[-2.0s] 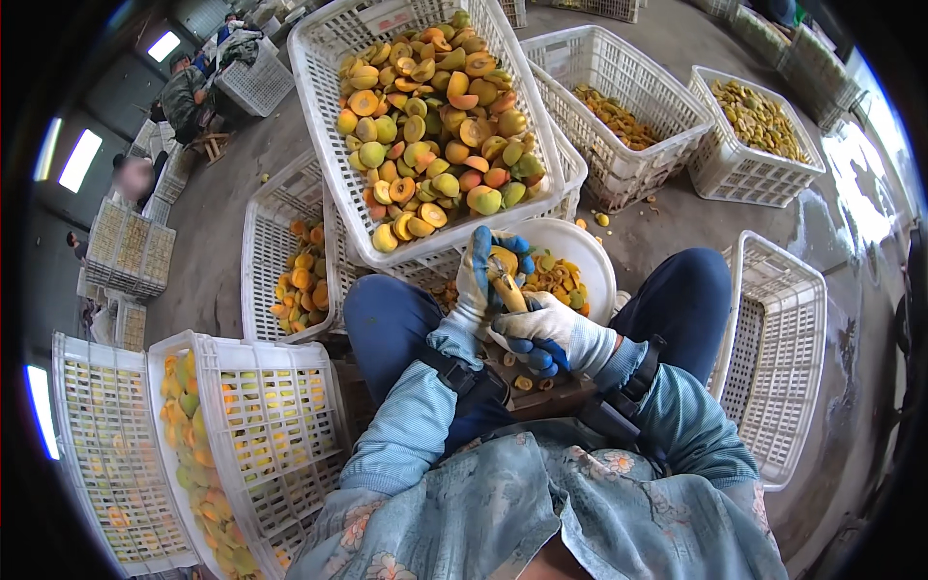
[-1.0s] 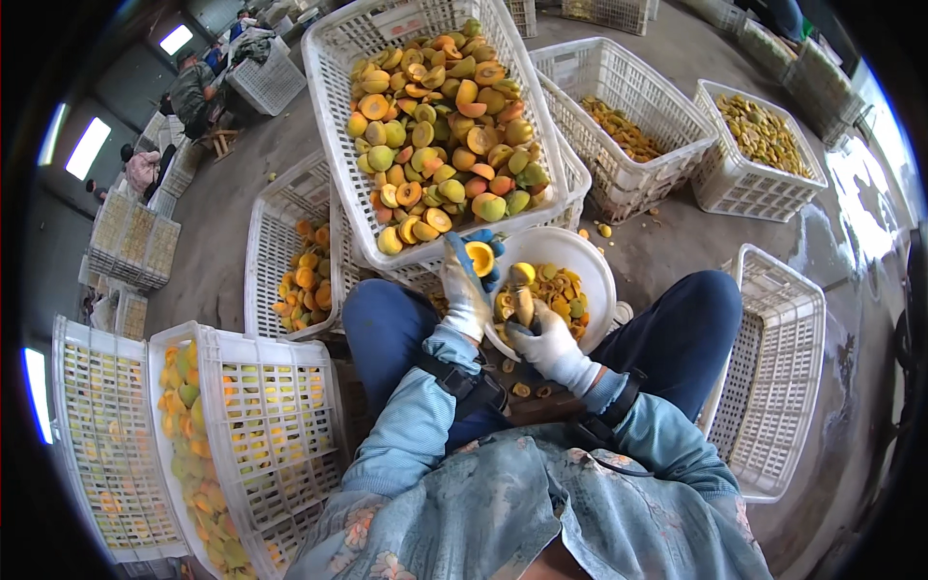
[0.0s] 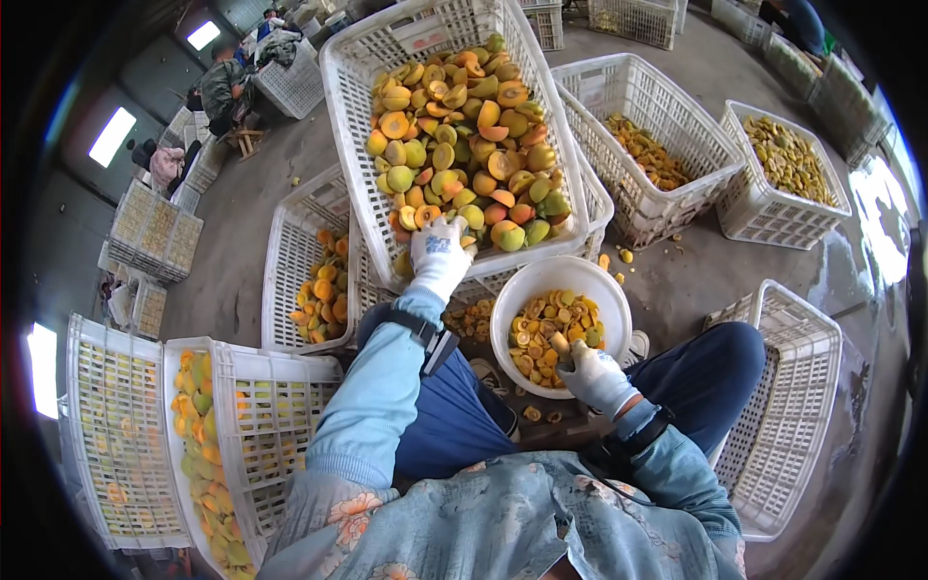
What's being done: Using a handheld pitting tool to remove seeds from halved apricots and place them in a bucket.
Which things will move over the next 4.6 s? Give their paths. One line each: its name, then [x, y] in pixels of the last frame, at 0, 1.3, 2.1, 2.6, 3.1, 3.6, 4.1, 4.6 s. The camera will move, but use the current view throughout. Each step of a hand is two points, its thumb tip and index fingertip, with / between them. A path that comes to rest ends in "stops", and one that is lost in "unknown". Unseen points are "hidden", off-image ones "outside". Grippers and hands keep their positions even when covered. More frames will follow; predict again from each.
wooden-handled pitting tool: [561, 347] [532, 334] [532, 346] [545, 353] [567, 345] [559, 344] [553, 345] [548, 334]
apricot half: [465, 242] [523, 303] [525, 316] [531, 308] [459, 292] hidden hidden hidden
yellow apricot half: [405, 265] [405, 265] [405, 265] [405, 265] [405, 265] [412, 264] [418, 262] [513, 299]
left hand: [476, 244]/[455, 225] [496, 275]/[529, 286] [501, 275]/[545, 311] [505, 269]/[547, 302] [421, 261]/[457, 263] [414, 251]/[398, 233] [424, 260]/[419, 247] [482, 259]/[527, 282]
right hand: [565, 365]/[573, 358] [514, 368]/[514, 358] [519, 375]/[517, 368] [543, 374]/[544, 377] [548, 358]/[546, 357] [541, 362]/[537, 359] [536, 367]/[534, 361] [536, 360]/[550, 334]

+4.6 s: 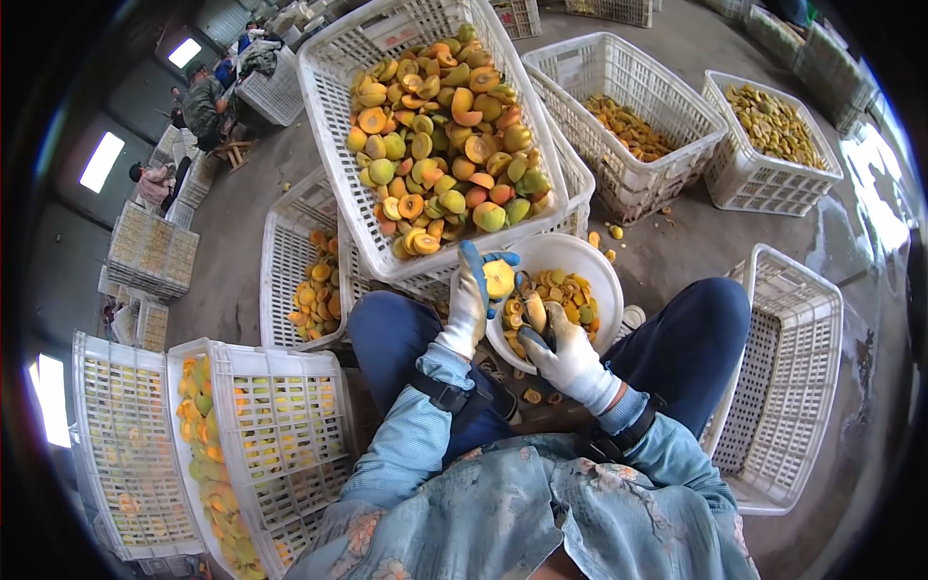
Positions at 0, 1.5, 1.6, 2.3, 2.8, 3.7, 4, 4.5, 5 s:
wooden-handled pitting tool: [535, 310] [526, 303] [526, 303] [525, 307] [525, 317] [517, 329] [523, 333] [523, 339] [527, 349]
yellow apricot half: [497, 278] [507, 276] [507, 276] [513, 282] [512, 292] [519, 299] [524, 303] [526, 309] [527, 322]
left hand: [462, 240]/[510, 260] [475, 256]/[512, 255] [476, 256]/[512, 255] [492, 262]/[518, 261] [495, 250]/[528, 284] [518, 268]/[535, 292] [524, 270]/[540, 294] [527, 276]/[541, 300] [527, 294]/[548, 309]
right hand: [524, 338]/[537, 311] [516, 322]/[529, 318] [514, 324]/[529, 316] [511, 335]/[517, 328] [513, 344]/[514, 356] [500, 357]/[504, 366] [508, 357]/[511, 364] [508, 362]/[511, 370] [513, 375]/[515, 380]

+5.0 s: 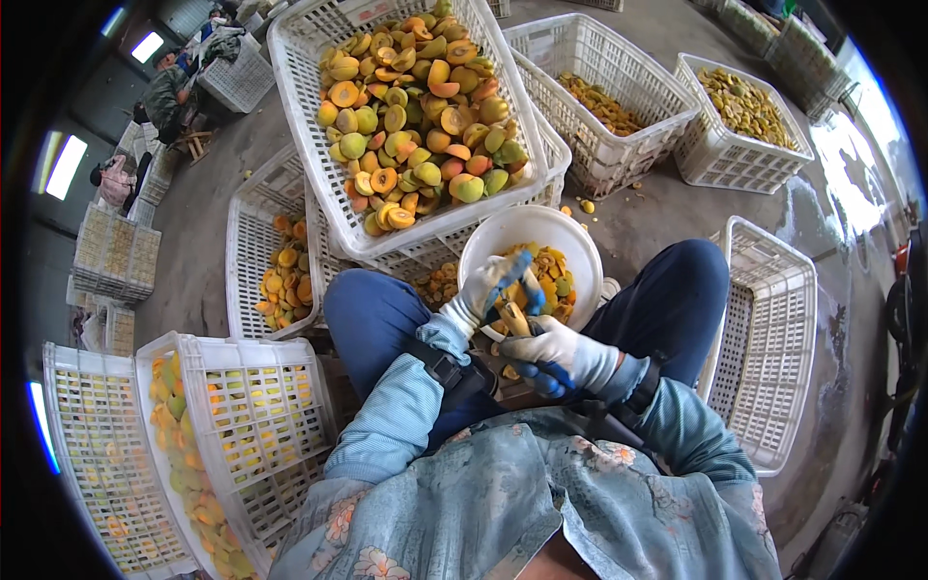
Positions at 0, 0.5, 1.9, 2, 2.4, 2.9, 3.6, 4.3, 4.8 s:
wooden-handled pitting tool: [515, 319] [502, 314] [522, 296] [528, 293] [507, 267] [505, 274] [500, 303] [542, 281] [527, 293]
yellow apricot half: [513, 291] [483, 267] hidden hidden hidden hidden hidden hidden hidden
apricot half: hidden hidden [374, 193] [389, 187] [480, 241] [493, 246] [490, 273] [380, 243] hidden
left hand: [513, 262]/[532, 279] [455, 233]/[494, 248] [391, 193]/[377, 181] [383, 178]/[392, 168] [446, 210]/[493, 217] [464, 225]/[498, 227] [480, 222]/[511, 262] [344, 215]/[359, 208] [427, 200]/[397, 200]
right hand: [503, 346]/[504, 352] [499, 335]/[513, 314] [527, 319]/[538, 307] [526, 316]/[536, 302] [497, 296]/[512, 276] [497, 303]/[513, 288] [497, 330]/[494, 338] [529, 301]/[530, 305] [515, 313]/[519, 312]

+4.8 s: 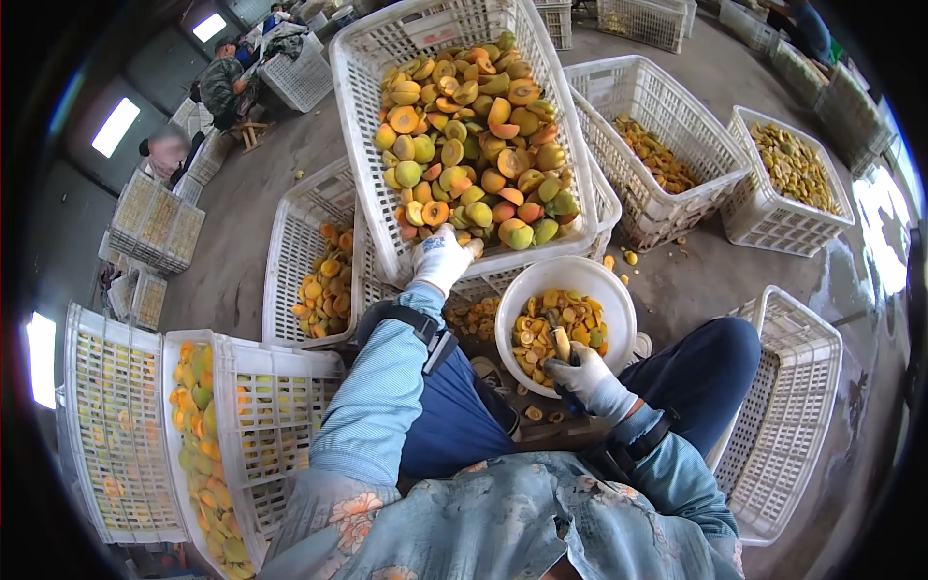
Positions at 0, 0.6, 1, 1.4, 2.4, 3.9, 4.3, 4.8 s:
wooden-handled pitting tool: [561, 344] [542, 333] [547, 324] [546, 327] [549, 351] [567, 345] [562, 339] [554, 323]
orange apricot half: [473, 248] [513, 285] [539, 298] [539, 300] [545, 321] hidden hidden hidden
orange apricot half: hidden hidden hidden hidden hidden [474, 203] [498, 239] [546, 293]
left hand: [477, 237]/[448, 231] [483, 248]/[527, 256] [513, 272]/[544, 272] [510, 275]/[542, 276] [530, 272]/[563, 315] [483, 234]/[488, 200] [476, 223]/[505, 217] [519, 269]/[555, 272]
right hand: [547, 362]/[551, 361] [530, 358]/[543, 336] [534, 354]/[554, 338] [534, 357]/[538, 353] [536, 375]/[539, 376] [553, 364]/[556, 361] [543, 360]/[549, 345] [541, 347]/[557, 334]

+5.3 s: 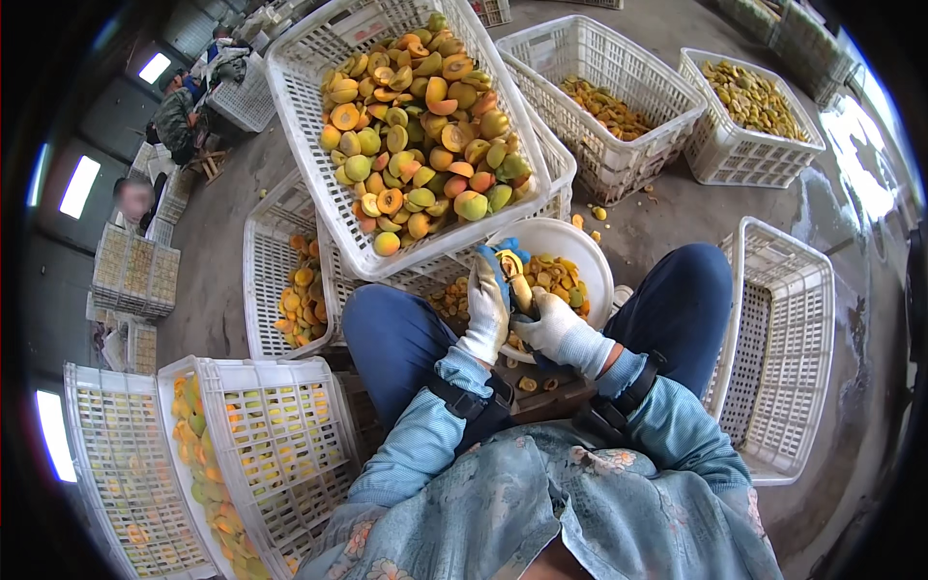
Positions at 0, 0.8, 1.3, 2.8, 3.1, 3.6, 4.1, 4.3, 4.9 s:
wooden-handled pitting tool: [521, 291] [526, 290] [525, 301] [533, 324] [526, 322] [528, 322] [523, 336] [544, 303] [557, 299]
orange apricot half: [509, 264] [511, 263] [513, 271] [519, 295] [523, 290] [523, 288] [504, 280] [471, 272] hidden
left hand: [478, 248]/[510, 243] [496, 252]/[514, 242] [492, 244]/[522, 255] [523, 254]/[540, 294] [503, 252]/[535, 276] [502, 252]/[539, 274] [486, 251]/[517, 259] [431, 243]/[469, 246] [386, 189]/[367, 170]
right hand: [517, 318]/[520, 314] [514, 319]/[516, 320] [518, 331]/[520, 337] [534, 354]/[527, 356] [512, 352]/[517, 357] [520, 350]/[521, 350] [512, 359]/[509, 348] [527, 329]/[530, 320] [555, 323]/[571, 305]

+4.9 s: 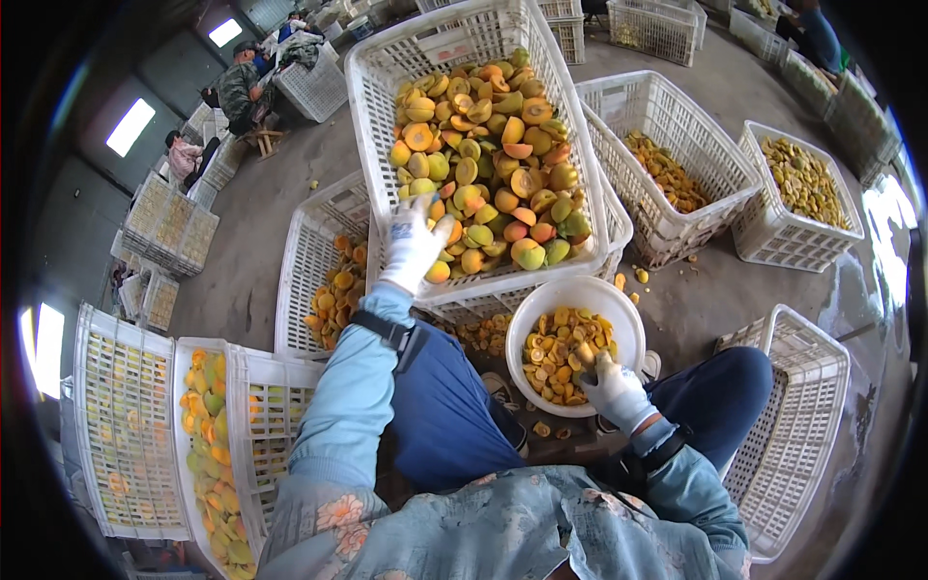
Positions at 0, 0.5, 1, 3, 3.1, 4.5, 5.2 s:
wooden-handled pitting tool: [589, 357] [568, 369] [561, 359] [559, 356] [559, 356] [561, 384] [555, 388]
yellow apricot half: hidden [450, 200] [501, 296] [548, 330] [548, 330] [558, 352] [549, 334]
left hand: [446, 219]/[430, 195] [470, 201]/[453, 189] [467, 262]/[519, 276] [528, 297]/[559, 324] [528, 297]/[559, 324] [545, 306]/[567, 337] [514, 291]/[546, 308]
right hand: [583, 380]/[600, 365] [568, 390]/[581, 379] [550, 386]/[565, 360] [548, 382]/[567, 365] [547, 381]/[566, 365] [556, 410]/[553, 415] [546, 411]/[551, 410]

